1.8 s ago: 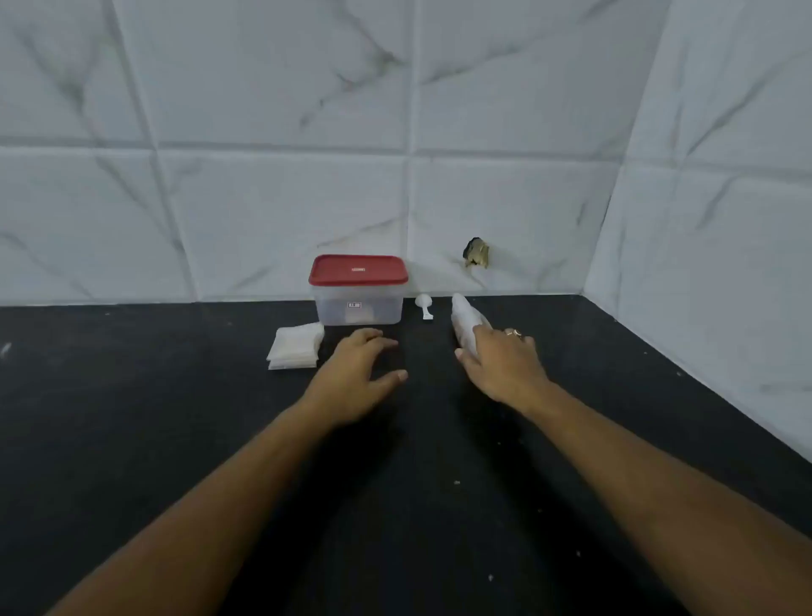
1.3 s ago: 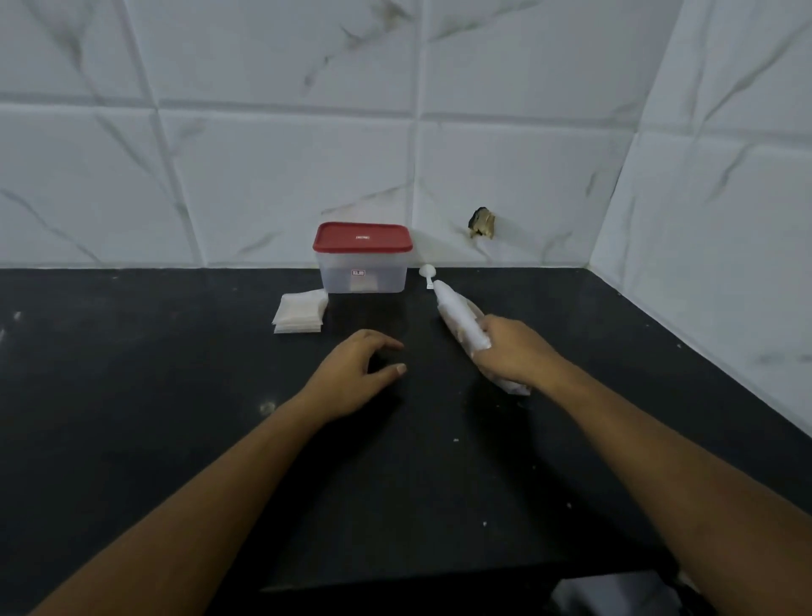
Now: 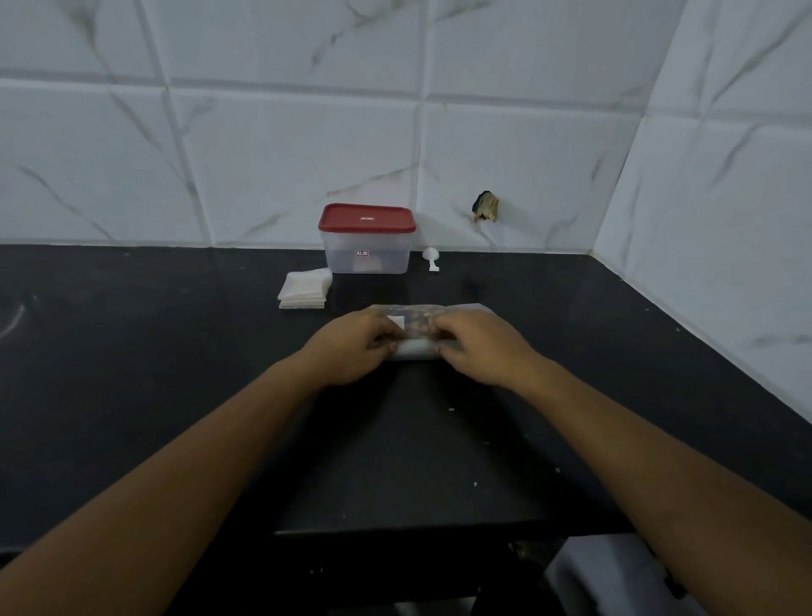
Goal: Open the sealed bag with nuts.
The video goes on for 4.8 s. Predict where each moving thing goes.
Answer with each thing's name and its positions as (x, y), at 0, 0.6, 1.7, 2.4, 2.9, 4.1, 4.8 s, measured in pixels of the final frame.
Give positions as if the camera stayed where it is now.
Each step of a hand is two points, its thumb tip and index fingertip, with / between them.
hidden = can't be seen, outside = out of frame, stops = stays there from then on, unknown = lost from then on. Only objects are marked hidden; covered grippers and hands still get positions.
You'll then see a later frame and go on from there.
clear zip bag of nuts: (421, 330) (435, 325) (434, 347) (430, 352) (431, 354) (416, 314) (413, 283)
left hand: (392, 344)/(406, 335) (396, 333)/(413, 332) (385, 344)/(409, 342) (385, 348)/(404, 340) (386, 347)/(403, 342) (375, 239)/(366, 252) (356, 210)/(359, 202)
right hand: (434, 345)/(432, 346) (436, 358)/(440, 351) (425, 404)/(426, 382) (411, 423)/(413, 416) (403, 431)/(403, 421) (410, 264)/(406, 279) (398, 223)/(394, 205)

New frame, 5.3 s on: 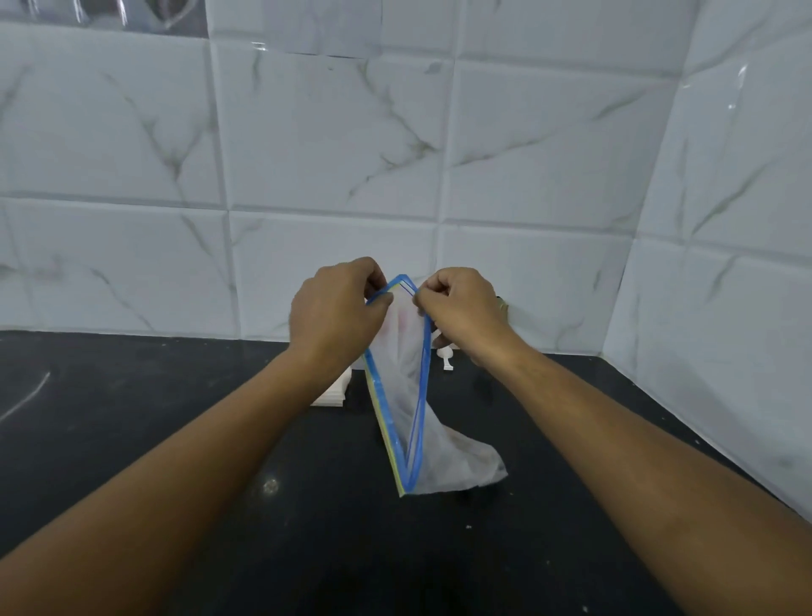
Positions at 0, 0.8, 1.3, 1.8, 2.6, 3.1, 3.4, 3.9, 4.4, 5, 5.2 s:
clear zip bag of nuts: (419, 413) (427, 421) (418, 408) (413, 417) (420, 415) (425, 418) (417, 414) (424, 416) (422, 409) (417, 362) (415, 370)
left hand: (386, 285)/(381, 286) (402, 280)/(405, 294) (399, 295)/(403, 311) (404, 307)/(405, 311) (388, 330)/(411, 314) (402, 347)/(398, 357) (400, 328)/(415, 329) (417, 332)/(418, 320) (406, 310)/(403, 317) (391, 287)/(392, 267) (386, 305)/(391, 285)
right hand: (425, 297)/(422, 306) (426, 292)/(418, 306) (411, 298)/(406, 307) (413, 339)/(416, 347) (429, 347)/(419, 346) (422, 331)/(417, 325) (429, 350)/(420, 352) (427, 340)/(422, 346) (425, 326)/(423, 331) (449, 287)/(447, 279) (453, 296)/(446, 285)

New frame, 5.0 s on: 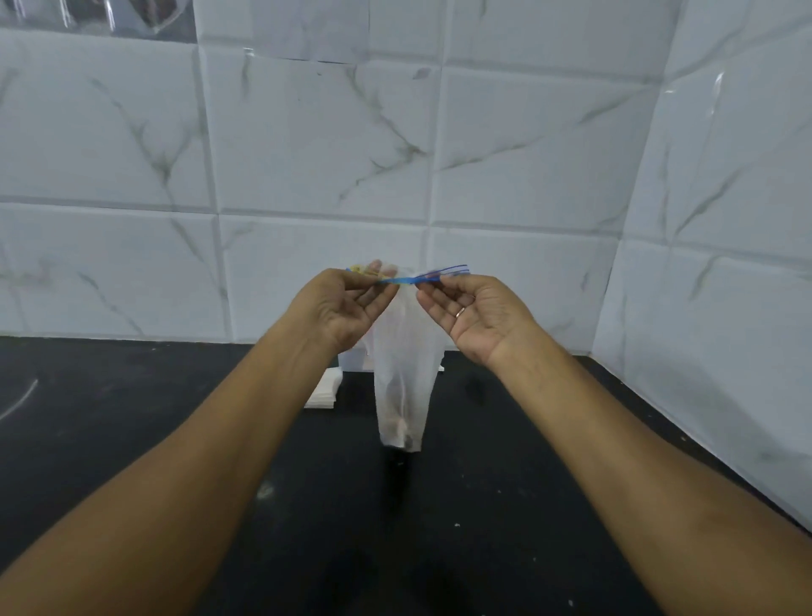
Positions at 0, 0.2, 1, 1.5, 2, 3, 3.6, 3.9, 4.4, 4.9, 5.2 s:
clear zip bag of nuts: (405, 362) (403, 370) (404, 398) (413, 409) (417, 415) (402, 426) (410, 417) (414, 415) (415, 421) stops
left hand: (379, 288)/(380, 268) (374, 305)/(379, 286) (392, 303)/(396, 306) (406, 309)/(408, 310) (411, 290)/(412, 305) (425, 300)/(416, 305) (398, 301)/(396, 320) (388, 315)/(399, 318) (395, 313)/(397, 301) (412, 337)/(399, 345) (395, 317)/(393, 321)
right hand: (436, 288)/(433, 280) (440, 296)/(433, 286) (426, 313)/(420, 311) (423, 312)/(407, 317) (415, 301)/(405, 306) (414, 311)/(412, 309) (443, 308)/(447, 295) (450, 321)/(447, 309) (430, 329)/(430, 334) (435, 320)/(430, 309) (437, 339)/(442, 357)

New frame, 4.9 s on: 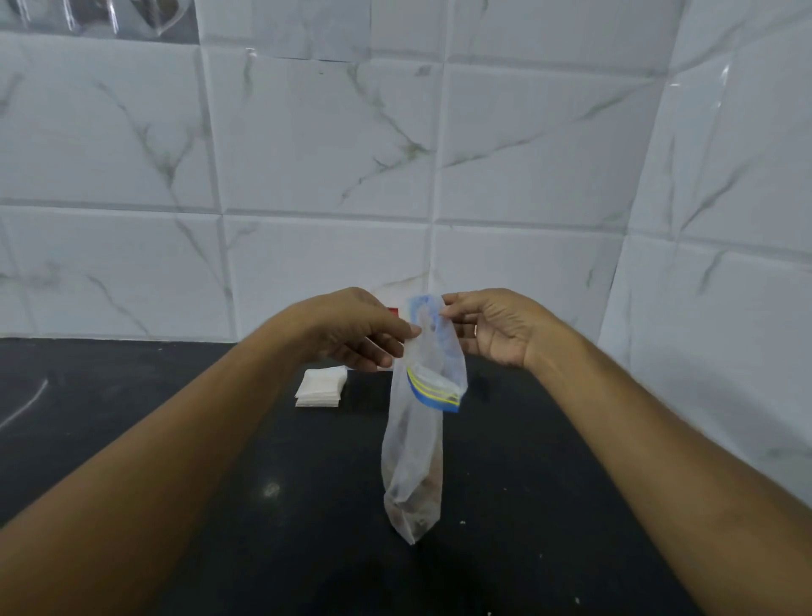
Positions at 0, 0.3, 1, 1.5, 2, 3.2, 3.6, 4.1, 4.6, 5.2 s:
clear zip bag of nuts: (417, 419) (415, 420) (417, 406) (412, 393) (421, 417) (416, 439) (413, 439) (422, 439) (415, 429) (415, 430)
left hand: (415, 335)/(403, 343) (398, 315)/(396, 319) (389, 316)/(397, 318) (367, 309)/(388, 317) (413, 315)/(414, 322) (425, 310)/(428, 326) (404, 318)/(404, 324) (402, 315)/(402, 325) (392, 331)/(394, 341) (386, 335)/(378, 352)
right hand: (439, 318)/(434, 307) (441, 337)/(446, 355) (433, 324)/(428, 323) (470, 310)/(451, 316) (433, 318)/(425, 322) (417, 313)/(417, 322) (436, 326)/(438, 324) (438, 322)/(439, 331) (434, 329)/(433, 335) (442, 346)/(443, 351)

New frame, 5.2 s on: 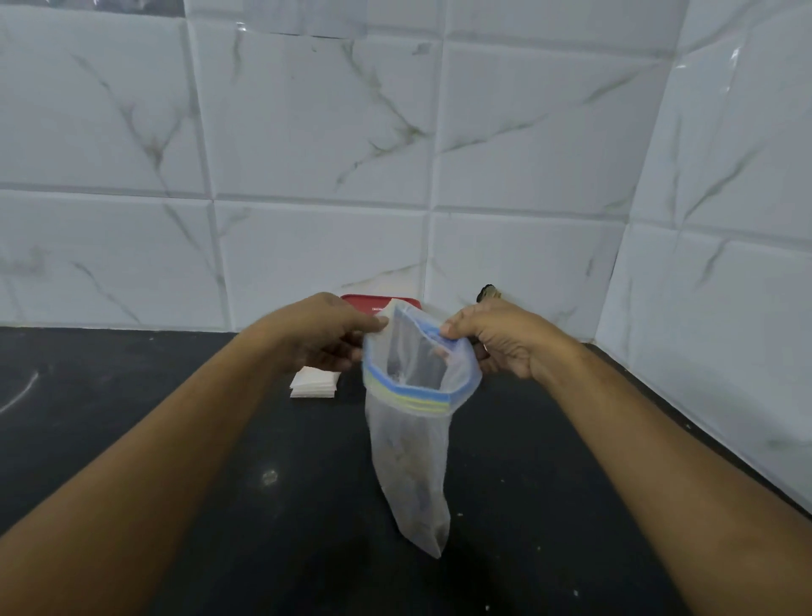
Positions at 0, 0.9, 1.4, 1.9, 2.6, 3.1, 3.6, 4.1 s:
clear zip bag of nuts: (412, 422) (410, 405) (411, 399) (407, 412) (410, 402) (405, 375) (406, 395) (412, 409)
left hand: (383, 324)/(374, 342) (407, 328)/(404, 342) (392, 320)/(388, 331) (409, 326)/(405, 335) (398, 322)/(402, 327) (367, 328)/(379, 312) (382, 322)/(392, 332) (400, 329)/(403, 338)
right hand: (440, 336)/(441, 341) (428, 320)/(436, 336) (441, 328)/(444, 324) (423, 344)/(428, 356) (422, 330)/(421, 338) (440, 321)/(431, 311) (436, 318)/(433, 326) (428, 320)/(418, 329)

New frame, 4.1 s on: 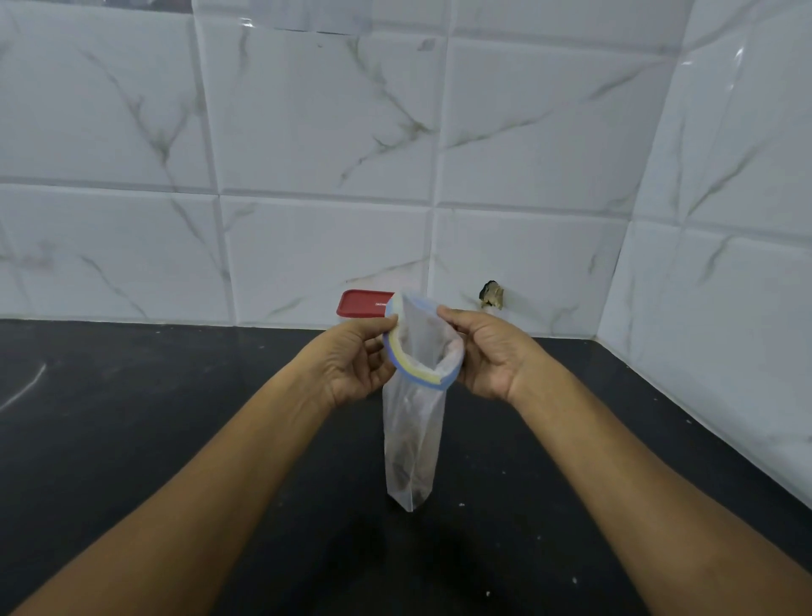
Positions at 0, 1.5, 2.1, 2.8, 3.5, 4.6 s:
clear zip bag of nuts: (415, 401) (421, 431) (415, 434) (420, 429) (422, 409) (428, 405)
left hand: (404, 322)/(406, 331) (417, 311)/(413, 334) (408, 316)/(400, 337) (400, 338)/(409, 350) (406, 328)/(412, 326) (414, 332)/(410, 350)
right hand: (431, 313)/(421, 323) (424, 331)/(427, 331) (430, 319)/(440, 334) (440, 334)/(429, 338) (437, 332)/(429, 326) (421, 335)/(421, 346)

